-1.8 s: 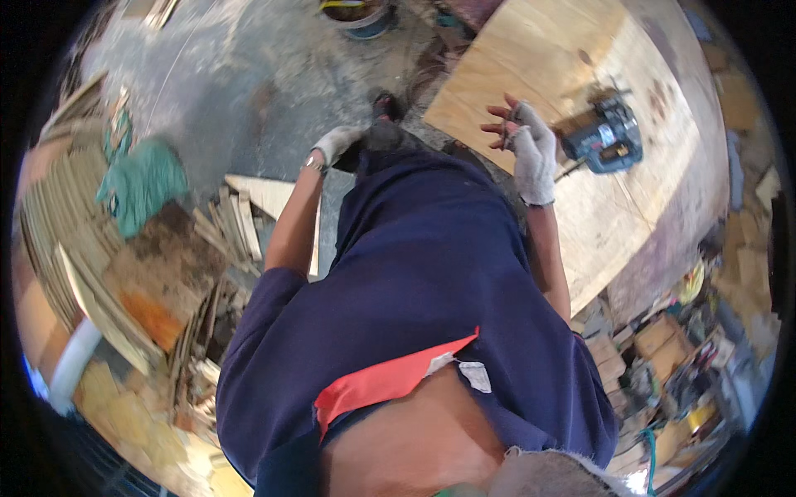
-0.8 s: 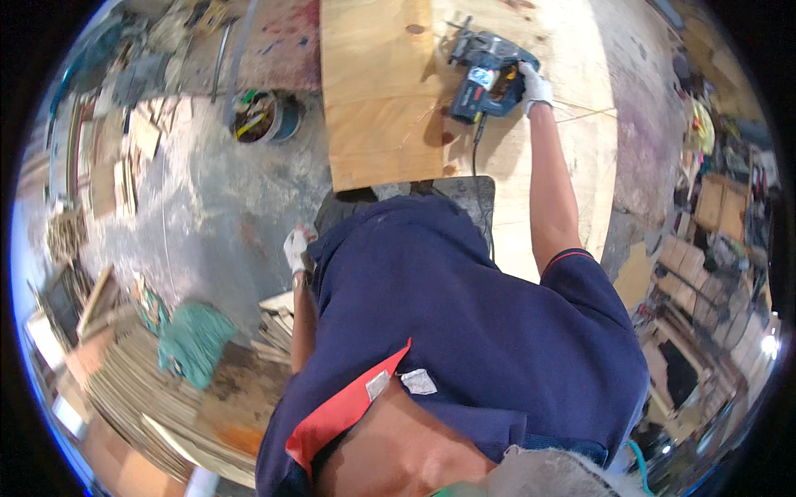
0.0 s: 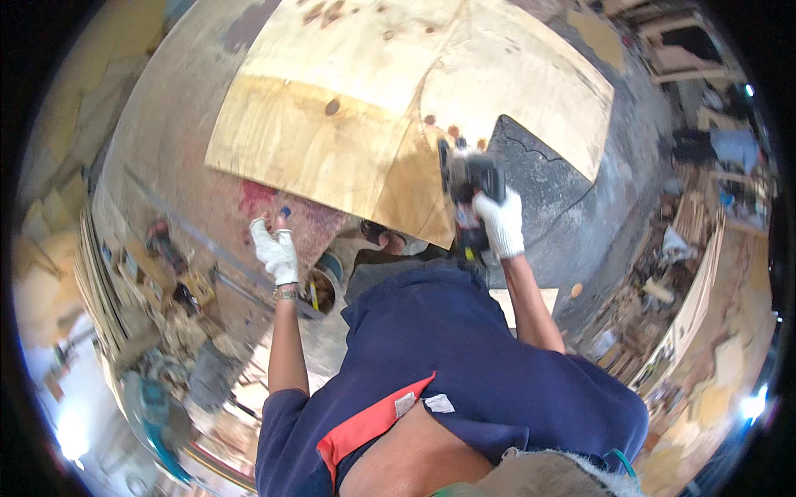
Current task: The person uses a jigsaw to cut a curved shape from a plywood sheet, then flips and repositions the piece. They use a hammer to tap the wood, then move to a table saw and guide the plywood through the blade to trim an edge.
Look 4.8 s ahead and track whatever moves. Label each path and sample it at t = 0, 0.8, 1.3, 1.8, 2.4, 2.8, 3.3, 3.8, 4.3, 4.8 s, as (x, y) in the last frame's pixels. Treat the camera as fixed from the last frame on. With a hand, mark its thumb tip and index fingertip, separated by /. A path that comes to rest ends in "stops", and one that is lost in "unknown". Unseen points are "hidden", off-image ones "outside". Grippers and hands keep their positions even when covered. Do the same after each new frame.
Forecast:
blue corded jigsaw: (473, 193) (489, 314) (515, 243) (543, 195) (582, 160) (589, 165) (586, 156) (581, 126) (572, 105) (568, 104)
notched plywood sheet: (404, 99) (412, 100) (425, 85) (441, 73) (451, 42) (441, 25) (430, 52) (446, 76) (450, 79) hidden
left hand: (280, 219)/(263, 215) (306, 157)/(293, 138) (311, 170)/(297, 148) (429, 199)/(421, 165) (476, 149)/(458, 122) (509, 99)/(487, 78) (521, 66)/(495, 48) (471, 25)/(457, 1) (478, 23)/outside unknown
right hand: (477, 194)/(475, 193) (483, 319)/(485, 316) (516, 238)/(515, 241) (543, 187)/(542, 188) (574, 159)/(573, 160) (579, 179)/(578, 182) (579, 181)/(579, 180) (572, 167)/(573, 165) (555, 143)/(555, 144) (551, 144)/(552, 141)

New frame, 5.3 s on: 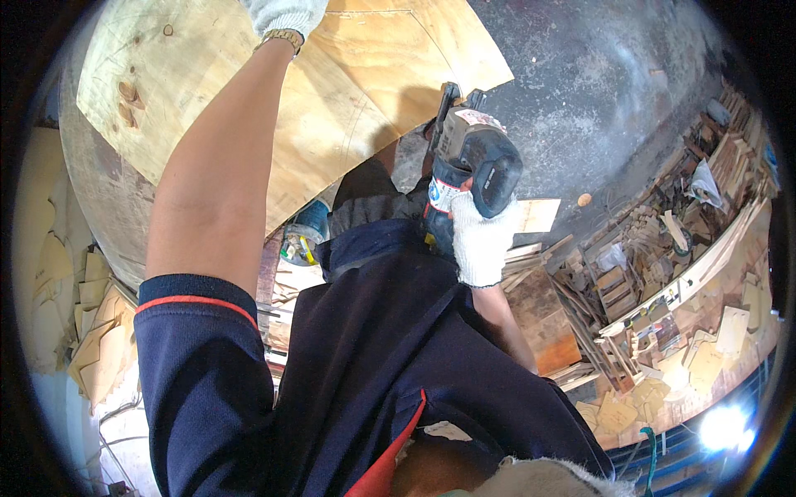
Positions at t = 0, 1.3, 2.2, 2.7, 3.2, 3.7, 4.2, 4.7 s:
blue corded jigsaw: (473, 159) (488, 145) (492, 136) (489, 133) (489, 126) (489, 123) stops
notched plywood sheet: hidden hidden (335, 89) (332, 90) (333, 94) (337, 101) stops
right hand: (454, 188)/(466, 184) (482, 191)/(495, 179) (493, 180)/(502, 177) (499, 181)/(505, 171) (499, 178)/(506, 161) stops

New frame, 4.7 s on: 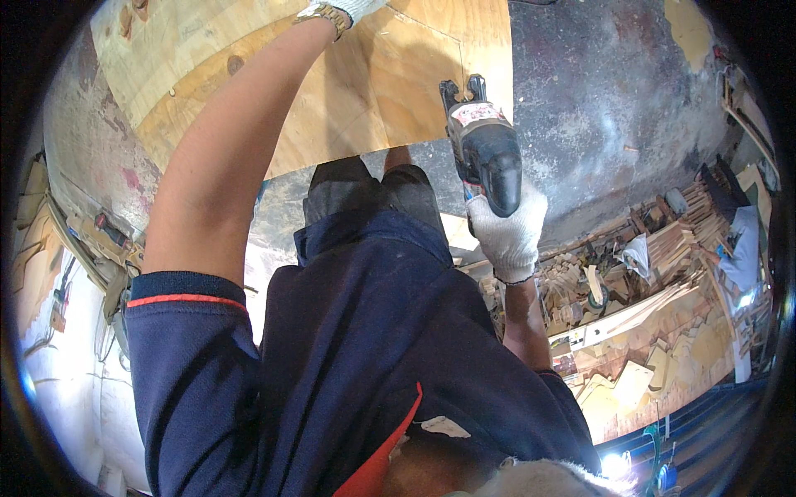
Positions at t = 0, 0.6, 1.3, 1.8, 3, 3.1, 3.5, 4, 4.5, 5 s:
blue corded jigsaw: (484, 145) (482, 145) (485, 138) (485, 117) (492, 104) (492, 104) (496, 96) (498, 90) (498, 114) (496, 100)
notched plywood sheet: (346, 75) (343, 76) (339, 75) (348, 65) (358, 72) (357, 72) (362, 73) (361, 72) (383, 68) (381, 71)
right hand: (475, 195)/(486, 182) (475, 196)/(484, 179) (480, 186)/(487, 175) (480, 165)/(488, 146) (490, 151)/(495, 134) (490, 149)/(495, 131) (493, 141)/(497, 123) (496, 131)/(500, 114) (493, 151)/(499, 135) (490, 141)/(495, 124)

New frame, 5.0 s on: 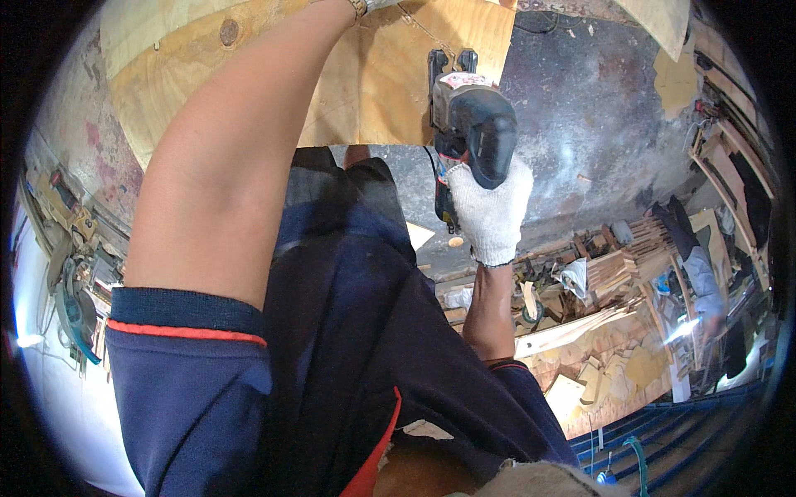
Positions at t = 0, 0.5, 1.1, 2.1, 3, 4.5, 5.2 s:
blue corded jigsaw: (470, 124) (466, 134) (468, 122) (472, 109) (620, 122) outside outside
notched plywood sheet: (361, 72) (358, 71) (352, 70) (370, 57) outside outside outside
plywood piece with concave curved edge: hidden hidden hidden hidden hidden (184, 99) (379, 199)
left hand: outside outside outside outside outside (271, 200)/(272, 173) (468, 274)/(482, 255)
right hand: (455, 163)/(464, 147) (447, 172)/(455, 161) (441, 156)/(457, 146) (457, 152)/(465, 137) (619, 177)/(636, 154) (564, 79)/(555, 74) outside

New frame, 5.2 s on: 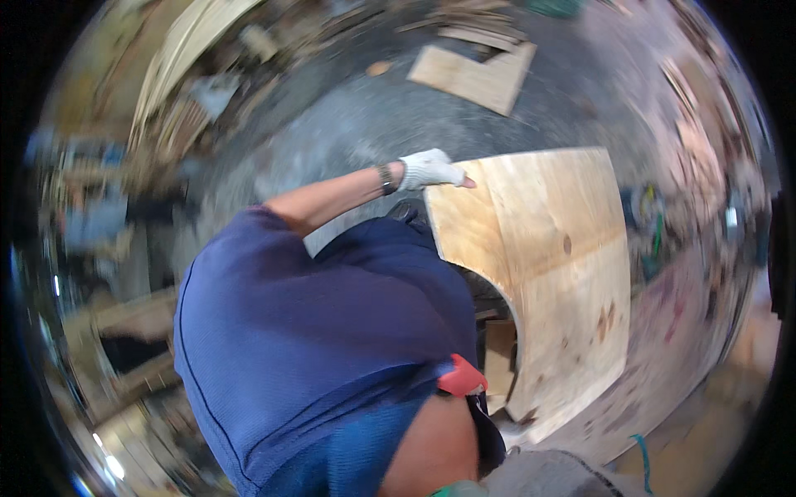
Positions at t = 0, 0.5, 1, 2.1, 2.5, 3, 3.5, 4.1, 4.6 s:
blue corded jigsaw: (433, 447) (433, 447) (433, 447) (433, 447) (433, 447) (428, 435) (432, 443) (411, 442) (420, 432)
notched plywood sheet: (482, 434) (482, 434) (482, 434) (482, 434) (482, 434) (469, 453) (475, 446) (539, 383) (556, 389)
plywood piece with concave curved edge: (553, 267) (519, 244) (298, 251) (444, 472) stops
left hand: (470, 185)/(444, 187) (411, 218)/(414, 222) (282, 340)/(289, 336) (292, 224)/(290, 230) (360, 188)/(356, 184) (486, 330)/(524, 315) (496, 334)/(528, 344) (659, 308)/(670, 325) (569, 292)/(593, 300)
right hand: (538, 407)/(537, 397) (580, 286)/(575, 287) (406, 145)/(407, 146) (482, 299)/(489, 297) (422, 404)/(422, 400) (399, 431)/(399, 425) (406, 435)/(412, 431) (379, 429)/(379, 426) (396, 440)/(401, 437)

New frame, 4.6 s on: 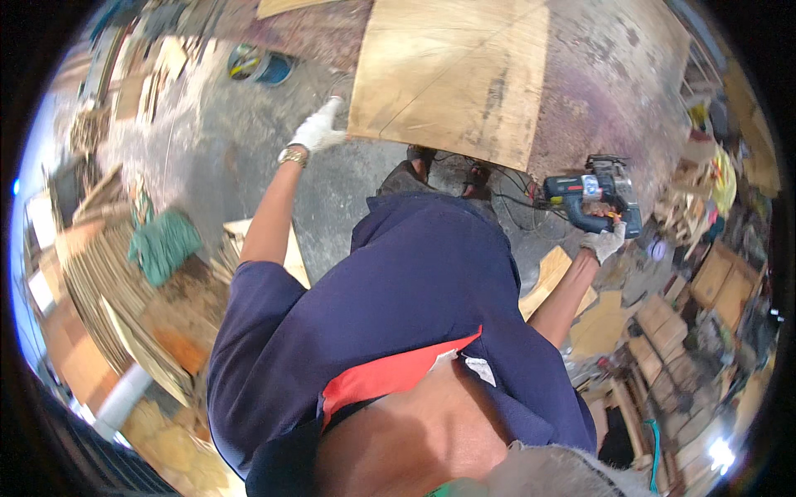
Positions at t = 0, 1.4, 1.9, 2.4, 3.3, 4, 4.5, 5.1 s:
blue corded jigsaw: (597, 196) (605, 169) stops
notched plywood sheet: (448, 68) (448, 55) (448, 46) (445, 49) (441, 43) (440, 48) (432, 41) (449, 41)
left hand: (346, 134)/(336, 94) (360, 145)/(349, 126) (361, 137)/(352, 120) (367, 136)/(358, 123) (354, 124)/(349, 106) (352, 125)/(346, 107) (353, 59)/(349, 55) (343, 56)/(341, 53)
right hand: (617, 218)/(613, 209) (516, 172)/(527, 160) (524, 173)/(526, 157) (523, 170)/(525, 164) (515, 169)/(518, 168) (509, 176)/(512, 169) (520, 75)/(527, 84) (509, 72)/(519, 76)

